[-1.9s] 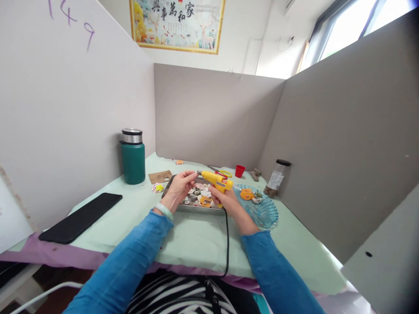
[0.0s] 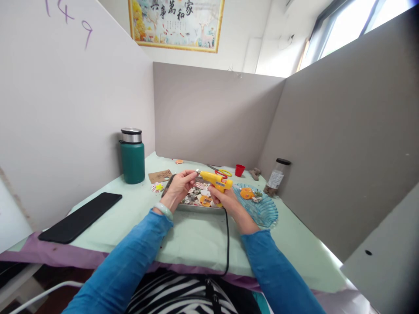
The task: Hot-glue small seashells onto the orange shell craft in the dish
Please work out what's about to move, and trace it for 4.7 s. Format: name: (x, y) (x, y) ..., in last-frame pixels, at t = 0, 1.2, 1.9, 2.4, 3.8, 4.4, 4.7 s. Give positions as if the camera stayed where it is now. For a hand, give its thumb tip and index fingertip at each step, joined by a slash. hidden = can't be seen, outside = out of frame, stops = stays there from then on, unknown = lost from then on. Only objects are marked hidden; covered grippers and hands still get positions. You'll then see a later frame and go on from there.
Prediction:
yellow hot glue gun: (219, 181) (219, 180) (219, 181) (219, 181) (222, 178) (205, 191) (206, 193)
small white seashell: (197, 171) (197, 171) (197, 172) (197, 172) (198, 170) (201, 175) (205, 177)
left hand: (198, 174)/(196, 173) (198, 174)/(195, 173) (198, 174)/(196, 173) (198, 174)/(195, 173) (197, 173)/(195, 173) (201, 175)/(199, 175) (204, 179)/(203, 179)
right hand: (208, 186)/(212, 192) (208, 185)/(212, 191) (208, 186)/(211, 193) (208, 186)/(211, 191) (212, 183)/(214, 190) (206, 196)/(210, 190) (208, 178)/(208, 177)

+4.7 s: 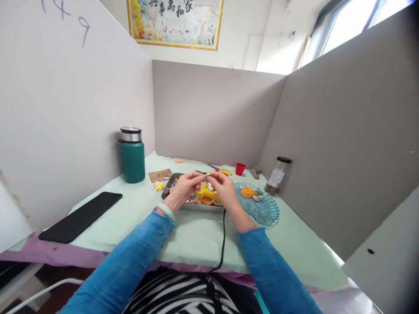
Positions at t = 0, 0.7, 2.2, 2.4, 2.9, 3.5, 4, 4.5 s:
small white seashell: (205, 176) (214, 176) (207, 179) (208, 179) (207, 180) (204, 177) hidden hidden
left hand: (204, 178)/(203, 178) (187, 195)/(194, 193) (205, 184)/(204, 179) (206, 185)/(204, 179) (206, 186)/(204, 181) (201, 177)/(203, 172) (204, 182)/(207, 176) (203, 179)/(203, 177)
right hand: (209, 176)/(208, 176) (214, 177)/(213, 178) (211, 182)/(210, 183) (210, 182)/(209, 184) (209, 183)/(208, 184) (206, 182)/(208, 178) (205, 184)/(207, 176) (203, 186)/(205, 180)

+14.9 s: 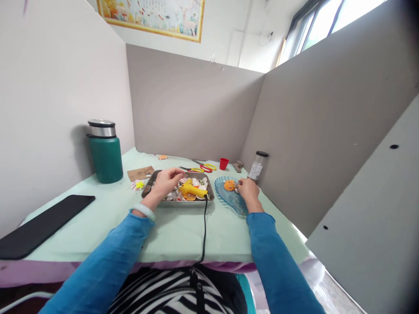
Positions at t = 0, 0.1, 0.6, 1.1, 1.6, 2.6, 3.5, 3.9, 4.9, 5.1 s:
yellow hot glue gun: (191, 188) (191, 188) (191, 188) (191, 188) (190, 189) (202, 170) stops
left hand: (183, 175)/(184, 175) (183, 175)/(184, 175) (183, 175)/(184, 175) (177, 171)/(177, 178) (174, 169)/(172, 171) (170, 181)/(171, 181) (174, 186)/(177, 186) (174, 184)/(174, 186) (171, 194)/(173, 190) (171, 187)/(172, 188)
right hand: (239, 185)/(238, 183) (238, 186)/(238, 183) (242, 181)/(240, 181) (244, 172)/(240, 174) (192, 197)/(195, 189) (197, 180)/(199, 178) stops

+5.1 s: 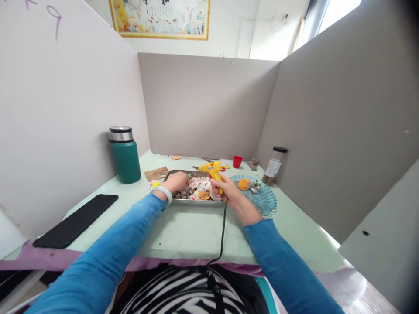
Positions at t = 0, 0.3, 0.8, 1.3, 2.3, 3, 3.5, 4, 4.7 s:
yellow hot glue gun: (213, 169) (214, 169) (213, 169) (214, 170) (228, 165) (214, 173) stops
tiny pale seashell: hidden hidden hidden (199, 179) (200, 175) (190, 168) stops
left hand: (185, 187)/(186, 187) (188, 185)/(190, 186) (185, 185)/(187, 186) (198, 182)/(200, 184) (200, 177)/(199, 179) (190, 170)/(191, 172) stops
right hand: (209, 181)/(211, 179) (209, 181)/(211, 179) (209, 181)/(211, 180) (207, 176)/(211, 177) (216, 171)/(218, 172) (204, 180)/(207, 184) stops

